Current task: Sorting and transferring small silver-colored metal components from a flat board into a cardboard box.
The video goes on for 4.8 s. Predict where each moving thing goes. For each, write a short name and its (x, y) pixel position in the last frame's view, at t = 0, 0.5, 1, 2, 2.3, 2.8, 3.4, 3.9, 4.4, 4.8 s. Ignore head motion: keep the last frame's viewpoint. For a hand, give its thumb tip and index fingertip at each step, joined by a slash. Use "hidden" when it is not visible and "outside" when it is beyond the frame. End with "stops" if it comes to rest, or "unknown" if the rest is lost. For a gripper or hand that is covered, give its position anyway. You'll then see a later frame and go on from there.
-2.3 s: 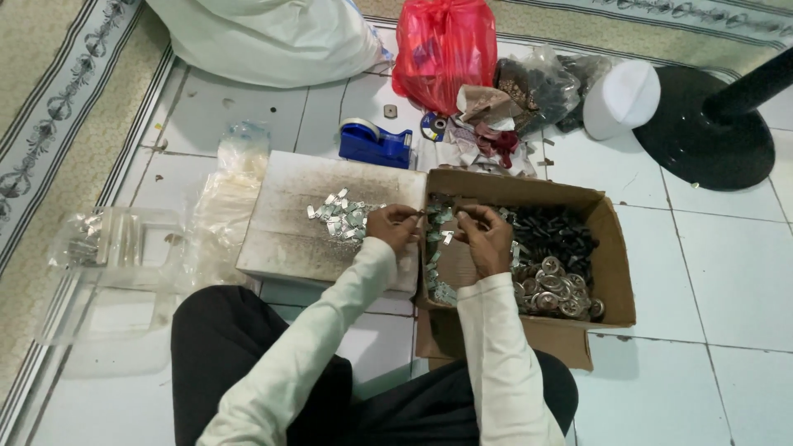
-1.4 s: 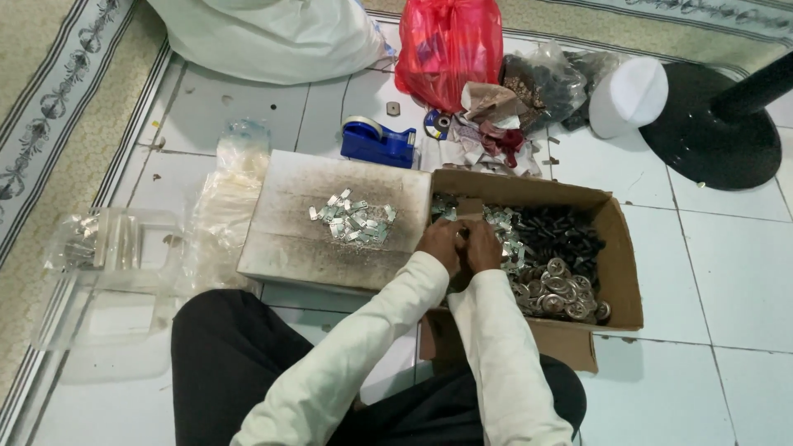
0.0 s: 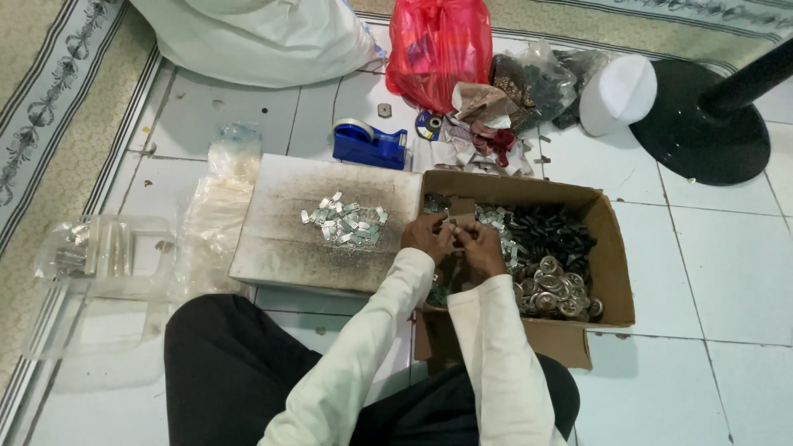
small clear plastic bag: hidden hidden hidden hidden hidden hidden hidden (218, 207) (210, 206) (231, 216)
small bunch of silver metal clips: (447, 225) (443, 222) (432, 222) (338, 227) hidden hidden hidden hidden hidden hidden
left hand: (446, 228)/(443, 219) (439, 222)/(438, 216) (424, 216)/(423, 212) (339, 231)/(335, 219) (343, 260)/(344, 253) (341, 273)/(346, 268) (340, 260)/(345, 249) (239, 233)/(206, 219) (203, 218)/(198, 214) (178, 242)/(171, 195)
right hand: (455, 230)/(456, 231) (466, 229)/(473, 229) (464, 227)/(468, 222) (426, 235)/(422, 222) (449, 239)/(456, 228) (422, 256)/(433, 245) (395, 233)/(396, 223) (250, 236)/(253, 213) (230, 221)/(231, 218) (260, 166)/(278, 158)

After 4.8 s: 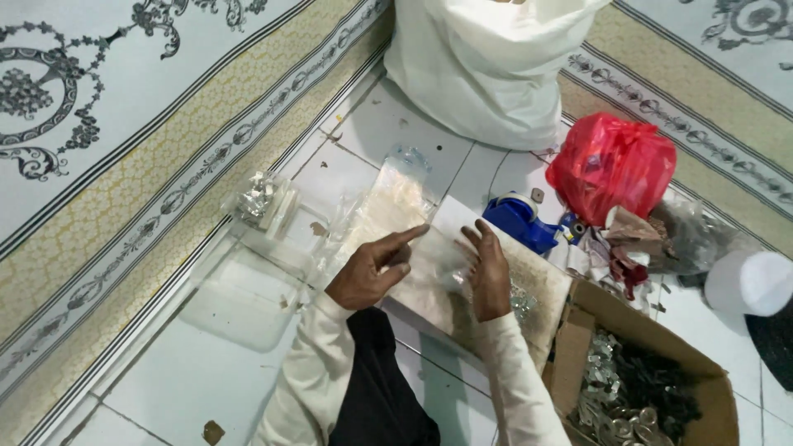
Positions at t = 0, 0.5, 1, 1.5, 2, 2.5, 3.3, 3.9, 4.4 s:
small clear plastic bag: (440, 260) (500, 316) (512, 319) (500, 320) (504, 312) (503, 321) (490, 303) (459, 283) (443, 289)
left hand: (403, 269)/(424, 230) (446, 307)/(469, 279) (474, 306)/(467, 295) (482, 316)/(484, 318) (511, 333)/(497, 322) (493, 318)/(495, 308) (504, 319)/(506, 313) (483, 293)/(483, 287) (494, 292)/(490, 290)
right hand: (491, 232)/(483, 220) (560, 304)/(554, 296) (559, 321)/(565, 313) (496, 333)/(495, 327) (504, 336)/(512, 327) (543, 349)/(558, 340) (504, 335)/(519, 308) (530, 304)/(525, 295) (513, 314)/(517, 300)

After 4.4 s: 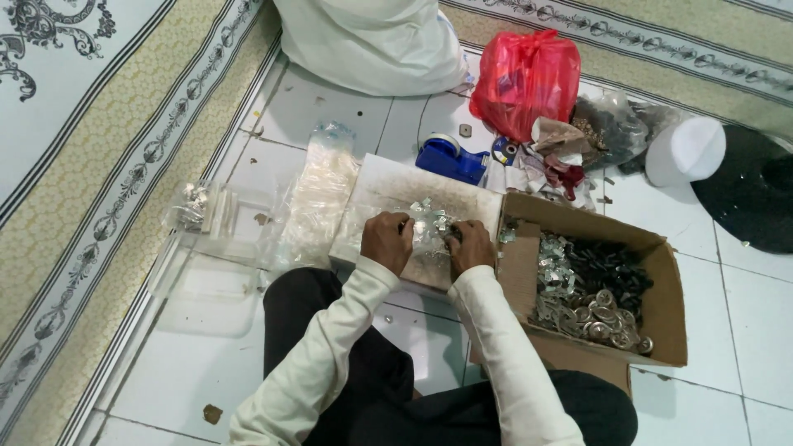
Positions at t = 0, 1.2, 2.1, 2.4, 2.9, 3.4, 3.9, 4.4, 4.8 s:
left hand: (411, 221)/(408, 220) (423, 225)/(422, 225) (413, 219)/(413, 219) (410, 219)/(410, 219) (410, 221)/(409, 220) (412, 222)/(409, 221) (414, 225)/(413, 225) (423, 223)/(423, 226) (426, 221)/(427, 220)
right hand: (451, 240)/(453, 227) (446, 242)/(445, 235) (448, 249)/(468, 234) (453, 243)/(468, 227) (457, 244)/(469, 235) (450, 243)/(466, 231) (461, 243)/(468, 236) (482, 230)/(485, 223) (441, 232)/(440, 222)

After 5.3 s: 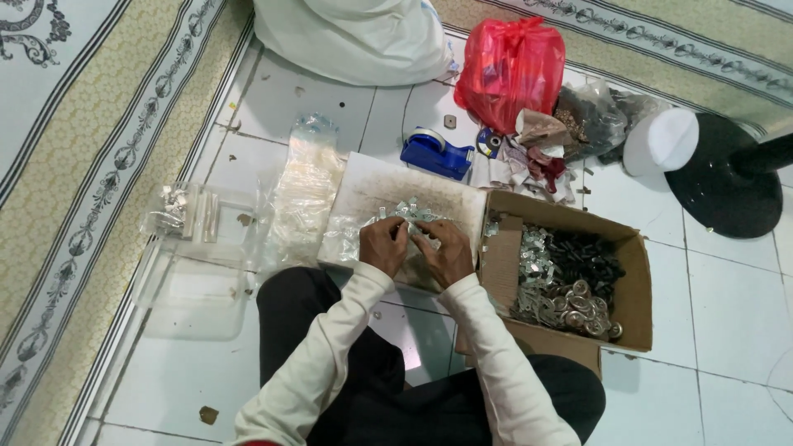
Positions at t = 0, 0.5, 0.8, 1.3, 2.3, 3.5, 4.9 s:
left hand: (406, 226)/(406, 225) (395, 220)/(396, 220) (390, 223)/(390, 222) (386, 225)/(385, 222) (387, 228)/(386, 226) (409, 225)/(408, 225) (383, 225)/(382, 223)
right hand: (414, 237)/(416, 225) (457, 213)/(452, 201) (443, 240)/(421, 201) (446, 229)/(443, 209) (432, 237)/(440, 223) (434, 236)/(433, 229) (439, 240)/(443, 233)

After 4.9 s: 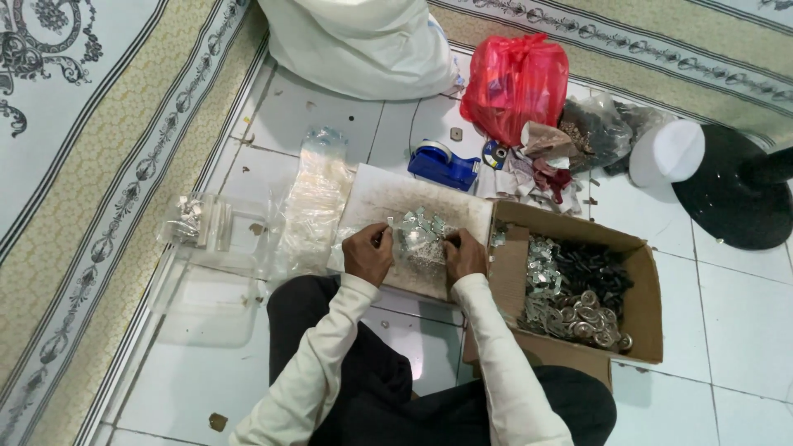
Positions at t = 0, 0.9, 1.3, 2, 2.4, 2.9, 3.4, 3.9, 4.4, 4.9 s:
right hand: (445, 247)/(449, 240) (441, 234)/(445, 233) (422, 237)/(419, 231) (443, 211)/(435, 205) (412, 247)/(428, 225) (419, 240)/(427, 227) (436, 236)/(441, 236) (403, 242)/(407, 236) (412, 233)/(408, 220) (427, 246)/(437, 238)

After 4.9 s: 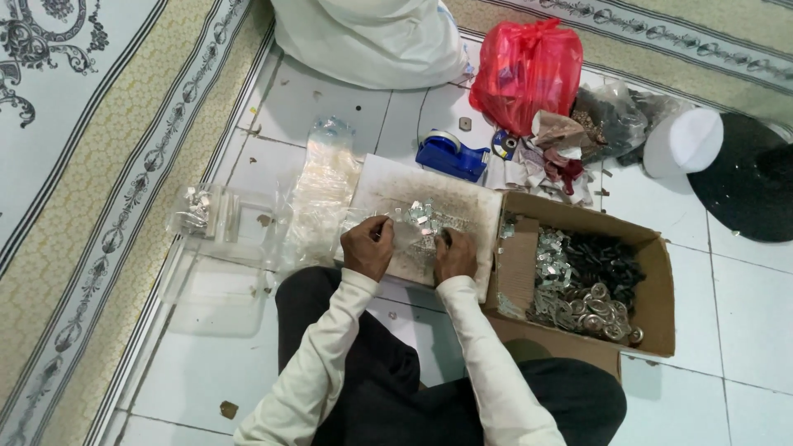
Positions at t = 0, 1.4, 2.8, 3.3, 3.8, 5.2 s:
right hand: (436, 240)/(446, 231) (425, 236)/(442, 220) (441, 231)/(447, 228) (411, 235)/(408, 228) (404, 232)/(409, 224) (422, 219)/(436, 213)

